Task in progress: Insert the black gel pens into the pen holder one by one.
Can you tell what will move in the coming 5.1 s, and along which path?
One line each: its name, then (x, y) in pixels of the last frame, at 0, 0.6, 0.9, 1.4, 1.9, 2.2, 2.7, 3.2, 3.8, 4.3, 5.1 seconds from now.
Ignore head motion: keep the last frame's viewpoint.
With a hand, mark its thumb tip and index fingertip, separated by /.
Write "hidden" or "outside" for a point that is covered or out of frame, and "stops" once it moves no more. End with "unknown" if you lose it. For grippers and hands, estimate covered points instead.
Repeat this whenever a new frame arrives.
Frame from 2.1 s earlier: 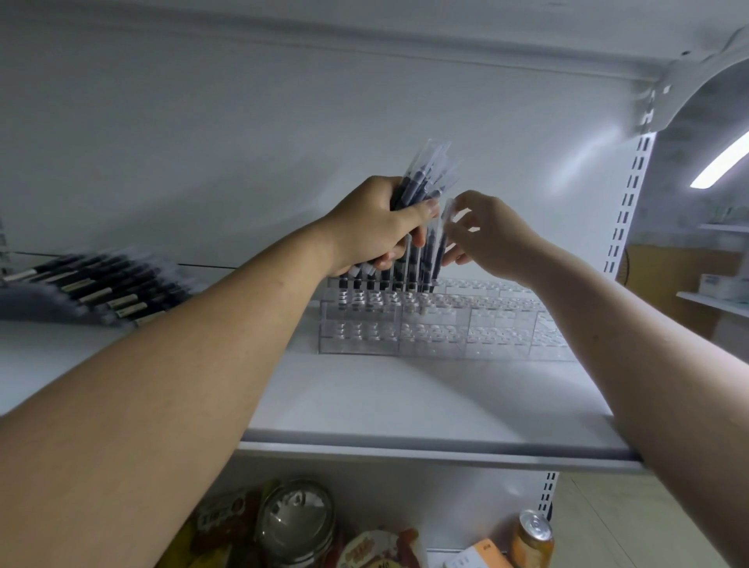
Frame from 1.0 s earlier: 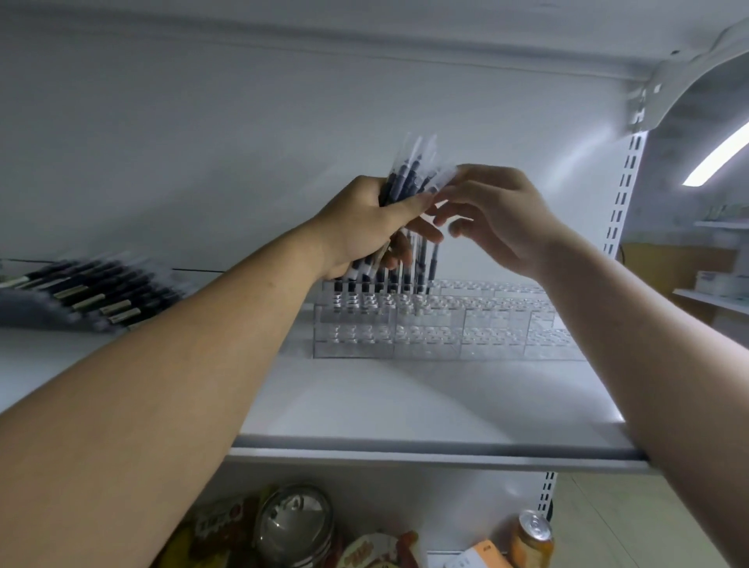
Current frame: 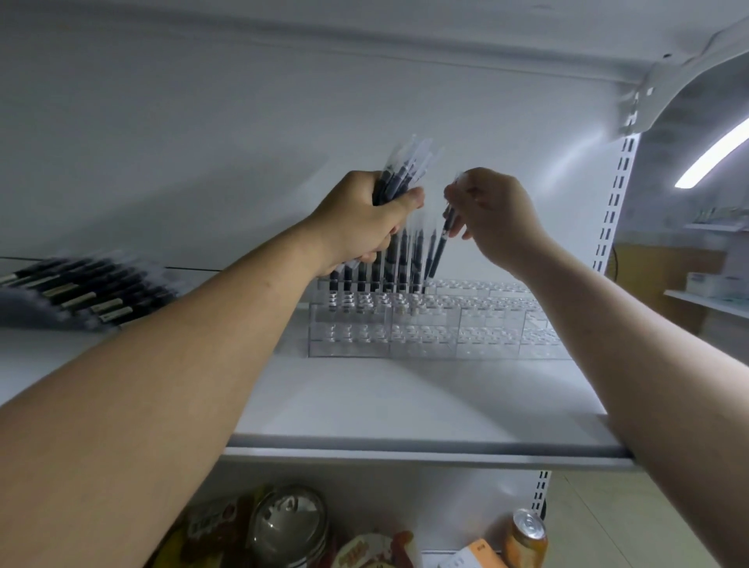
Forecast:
bunch of black gel pens: (390, 193) (394, 200) (395, 201) (397, 206) (397, 203) (393, 203) (386, 193) (395, 195) (397, 201) (399, 196) (398, 194)
black gel pen: (446, 230) (433, 250) (427, 262) (431, 263) (431, 263) (431, 263) hidden hidden hidden hidden hidden
black gel pen: hidden hidden hidden hidden (418, 205) (484, 171) (440, 235) (431, 249) (432, 264) stops
black gel pen: hidden hidden hidden hidden hidden hidden hidden hidden hidden (418, 199) (452, 233)
left hand: (412, 194)/(405, 211) (417, 202)/(407, 219) (418, 203)/(403, 221) (420, 213)/(408, 227) (424, 210)/(427, 220) (416, 207)/(420, 216) (408, 198)/(393, 203) (412, 193)/(414, 203) (417, 201)/(420, 213) (420, 196)/(423, 210) (418, 190)/(428, 207)
right hand: (454, 192)/(453, 208) (434, 224)/(440, 239) (424, 238)/(432, 252) (433, 234)/(440, 243) (438, 186)/(435, 202) (511, 146)/(500, 156) (442, 206)/(447, 211) (425, 234)/(439, 238) (429, 230)/(442, 229) (435, 189)/(433, 203) (454, 204)/(458, 216)

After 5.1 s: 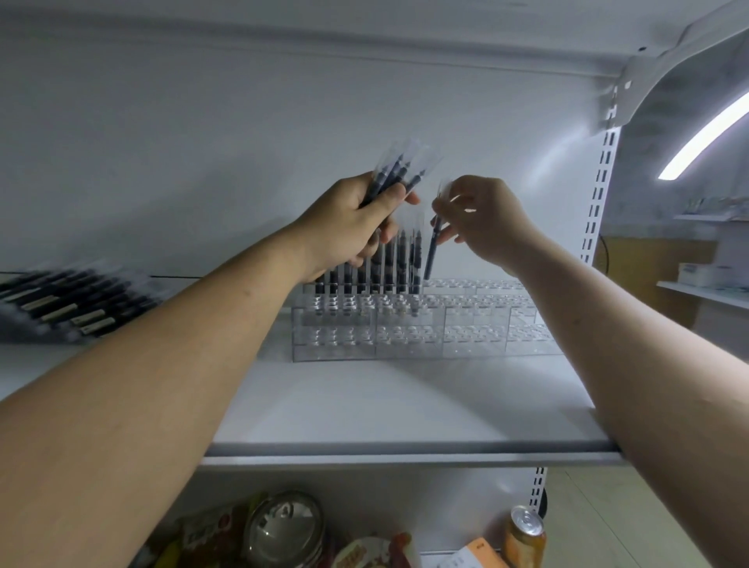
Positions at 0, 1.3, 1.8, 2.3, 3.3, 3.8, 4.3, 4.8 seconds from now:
bunch of black gel pens: (379, 194) (380, 197) (373, 199) (378, 200) (382, 203) (389, 216) (387, 221) (387, 225)
black gel pen: (435, 232) (426, 260) (426, 260) hidden hidden hidden hidden hidden
black gel pen: hidden (409, 203) (446, 210) (432, 240) (428, 260) (428, 260) hidden hidden
black gel pen: hidden hidden hidden hidden (412, 198) (464, 197) (438, 238) (433, 250)
left hand: (398, 190)/(410, 206) (403, 199)/(412, 215) (392, 196)/(406, 212) (390, 209)/(406, 214) (400, 206)/(414, 227) (409, 217)/(410, 238) (402, 224)/(410, 241) (406, 226)/(404, 243)
right hand: (437, 203)/(442, 215) (420, 188)/(417, 201) (455, 184)/(451, 198) (433, 220)/(439, 234) (429, 199)/(432, 201) (474, 166)/(471, 178) (441, 211)/(444, 223) (434, 233)/(437, 241)

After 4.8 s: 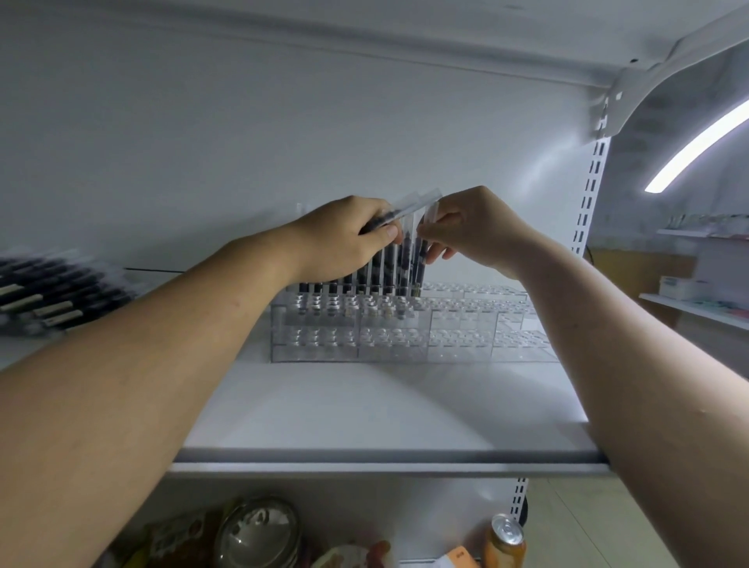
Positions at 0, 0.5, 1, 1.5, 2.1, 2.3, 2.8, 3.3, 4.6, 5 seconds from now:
bunch of black gel pens: (376, 224) (381, 219) (384, 214) (387, 211) hidden hidden hidden hidden hidden hidden
black gel pen: hidden (405, 208) (406, 201) (459, 213) (436, 246) (431, 259) (429, 264) (429, 264) hidden hidden
black gel pen: hidden hidden hidden hidden (390, 201) (390, 202) (387, 206) (386, 214) (433, 251) (433, 256)
left hand: (395, 226)/(392, 244) (401, 222)/(403, 247) (402, 215)/(400, 247) (414, 214)/(408, 247) (419, 200)/(430, 199) (417, 201)/(428, 198) (415, 202)/(418, 213) (412, 199)/(391, 229) (419, 234)/(407, 186) (416, 234)/(405, 188)
right hand: (423, 235)/(425, 243) (432, 203)/(429, 197) (430, 186)/(426, 193) (469, 184)/(466, 190) (437, 220)/(437, 230) (433, 239)/(432, 245) (437, 220)/(446, 221) (409, 193)/(405, 200) (440, 231)/(443, 230) (436, 240)/(444, 240)

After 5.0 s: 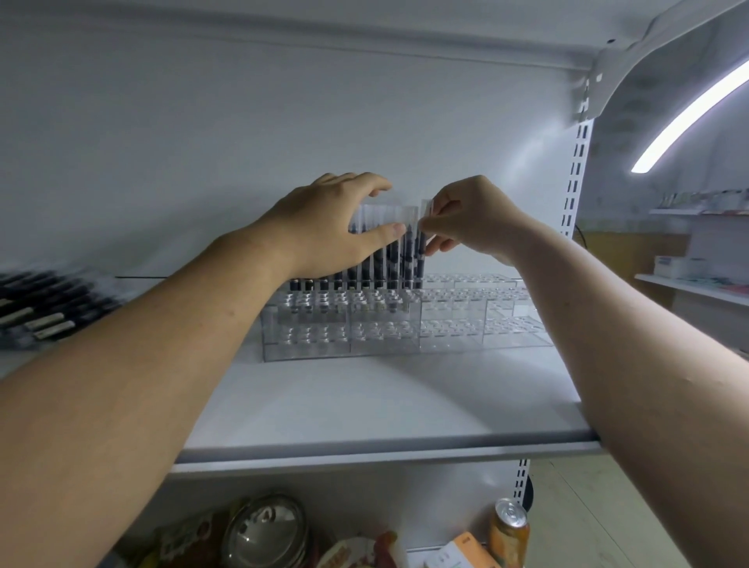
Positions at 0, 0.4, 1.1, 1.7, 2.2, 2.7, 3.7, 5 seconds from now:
bunch of black gel pens: hidden hidden hidden (85, 316) (85, 316) (128, 303) (390, 143) (390, 172)
left hand: (401, 227)/(389, 181) (398, 223)/(386, 180) (203, 157)/(186, 164) (106, 337)/(47, 323) (118, 334)/(68, 302) (114, 327)/(85, 323) (407, 176)/(408, 170) (405, 199)/(410, 200)
right hand: (424, 231)/(432, 231) (423, 233)/(428, 226) (210, 146)/(222, 136) (105, 213)/(102, 220) (139, 210)/(125, 221) (136, 211)/(122, 222) (452, 107)/(439, 123) (467, 178)/(467, 190)

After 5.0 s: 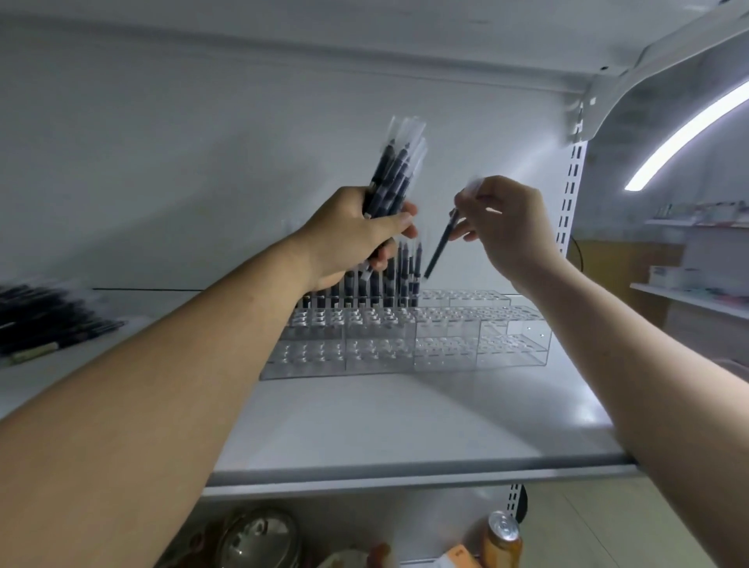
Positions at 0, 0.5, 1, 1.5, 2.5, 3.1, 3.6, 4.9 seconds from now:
black gel pen: (449, 228) (436, 237) (415, 265) (419, 272) (419, 275) (419, 275) hidden hidden
black gel pen: hidden hidden hidden hidden (464, 193) (440, 245) (427, 272) (428, 273)
right hand: (463, 199)/(463, 210) (443, 210)/(446, 219) (408, 239)/(416, 244) (415, 260)/(426, 266) (493, 171)/(484, 180) (449, 221)/(448, 225) (430, 253)/(431, 256) (497, 187)/(484, 191)

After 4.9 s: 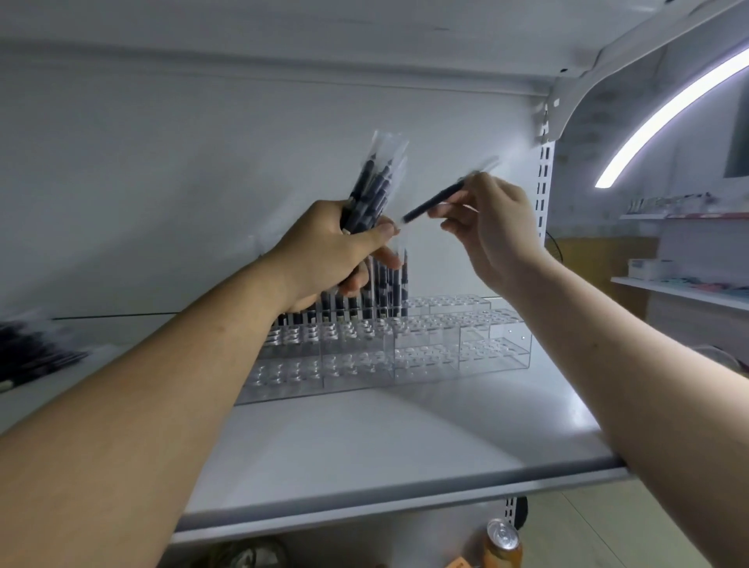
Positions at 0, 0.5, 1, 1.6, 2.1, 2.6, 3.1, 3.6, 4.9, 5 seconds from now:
black gel pen: (446, 194) (421, 246) (408, 276) (406, 285) (406, 285) (406, 285) hidden hidden hidden hidden
black gel pen: hidden hidden hidden hidden (413, 224) (429, 238) (408, 274) (411, 281) stops
left hand: (387, 230)/(389, 235) (387, 202)/(383, 238) (386, 224)/(383, 234) (390, 228)/(395, 226) (395, 233)/(399, 230) (380, 226)/(377, 238) (381, 226)/(376, 238) (381, 230)/(381, 238) (390, 228)/(399, 237) (388, 228)/(399, 237)
right hand: (468, 190)/(454, 195) (426, 240)/(426, 240) (415, 265)/(412, 272) (422, 219)/(418, 221) (435, 203)/(423, 210) (443, 218)/(436, 222) (416, 261)/(416, 268) (411, 274)/(417, 287) (443, 227)/(441, 228) (437, 236)/(436, 239)

